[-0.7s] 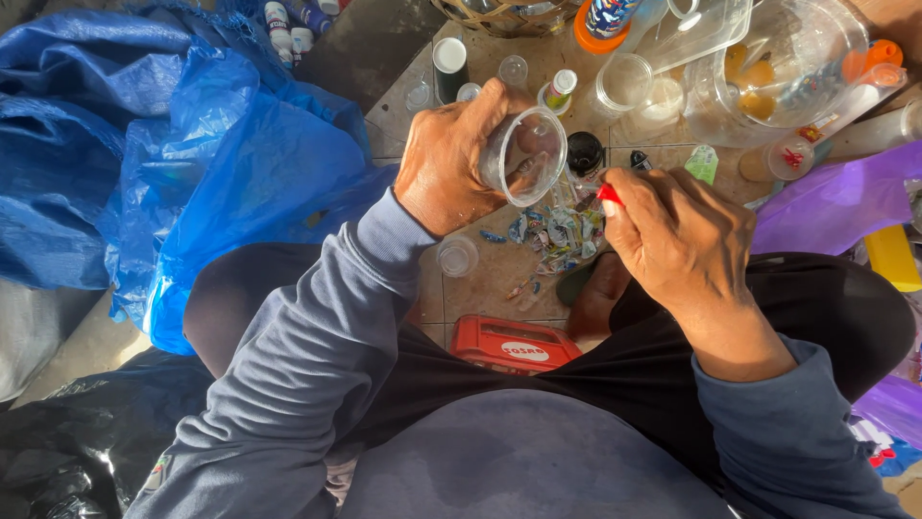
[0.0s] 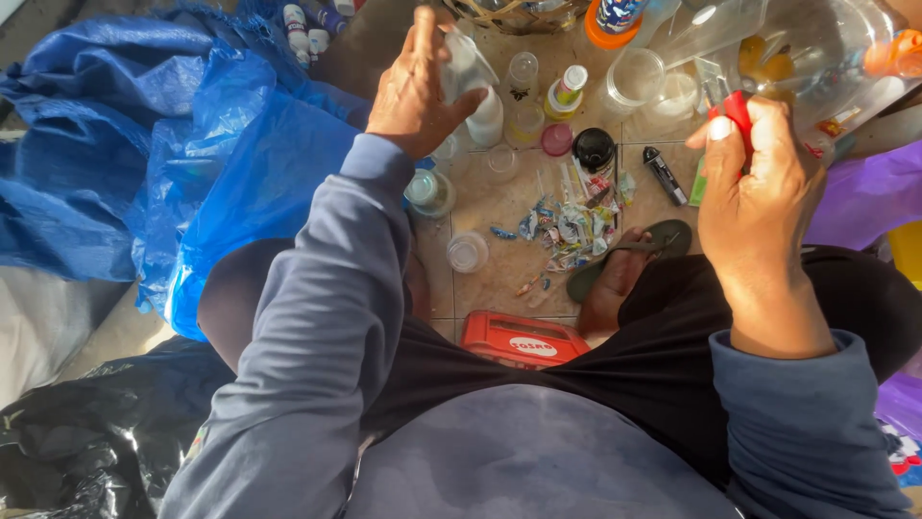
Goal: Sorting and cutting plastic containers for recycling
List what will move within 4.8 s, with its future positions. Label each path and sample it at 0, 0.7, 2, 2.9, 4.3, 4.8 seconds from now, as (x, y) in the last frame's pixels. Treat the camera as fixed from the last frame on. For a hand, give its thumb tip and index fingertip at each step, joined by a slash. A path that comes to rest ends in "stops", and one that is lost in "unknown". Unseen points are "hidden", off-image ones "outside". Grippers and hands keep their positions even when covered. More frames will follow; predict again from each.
clear plastic cup: (464, 65) (486, 114) hidden (492, 90) stops
red utility knife: (733, 115) (748, 114) (750, 97) (914, 321) outside (795, 232)
pale teal plastic container: hidden hidden hidden hidden outside (762, 179)
left hand: (475, 97)/(447, 24) (490, 100)/(485, 85) (478, 113)/(493, 65) (376, 84)/(394, 14) (469, 142)/(482, 54) (458, 150)/(474, 66)
right hand: (726, 125)/(712, 130) (739, 123)/(726, 122) (737, 118)/(740, 106) (887, 310)/(912, 315) outside (780, 213)/(781, 216)

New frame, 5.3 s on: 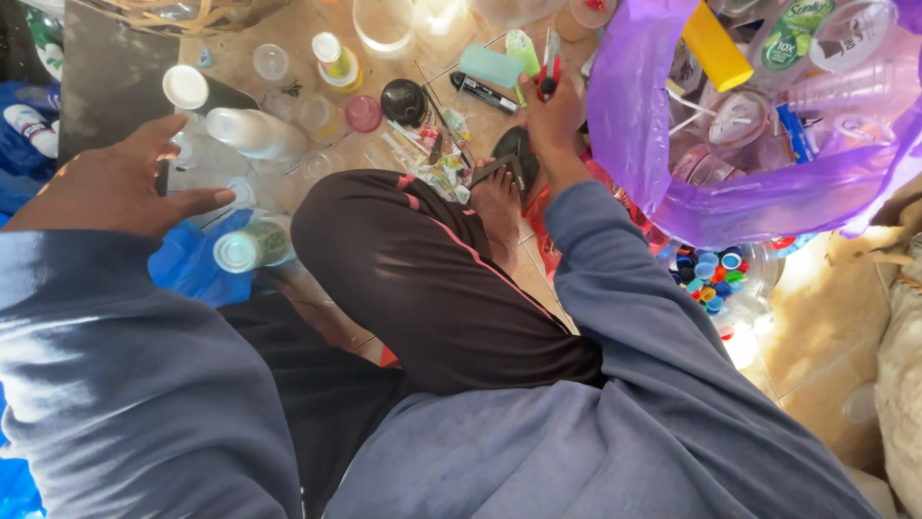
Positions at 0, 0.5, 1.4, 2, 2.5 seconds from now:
red utility knife: (549, 75) (737, 59) (632, 132) (542, 138) (738, 106)
yellow rectangular container: (713, 46) (720, 43) (558, 87) (494, 79) (494, 79)
left hand: (221, 205)/(172, 117) (205, 214)/(144, 129) (158, 228)/(91, 149) (137, 219)/(81, 139) (141, 220)/(85, 141)
right hand: (524, 78)/(539, 85) (710, 78)/(745, 44) (599, 135)/(620, 128) (523, 140)/(534, 114) (710, 115)/(726, 108)

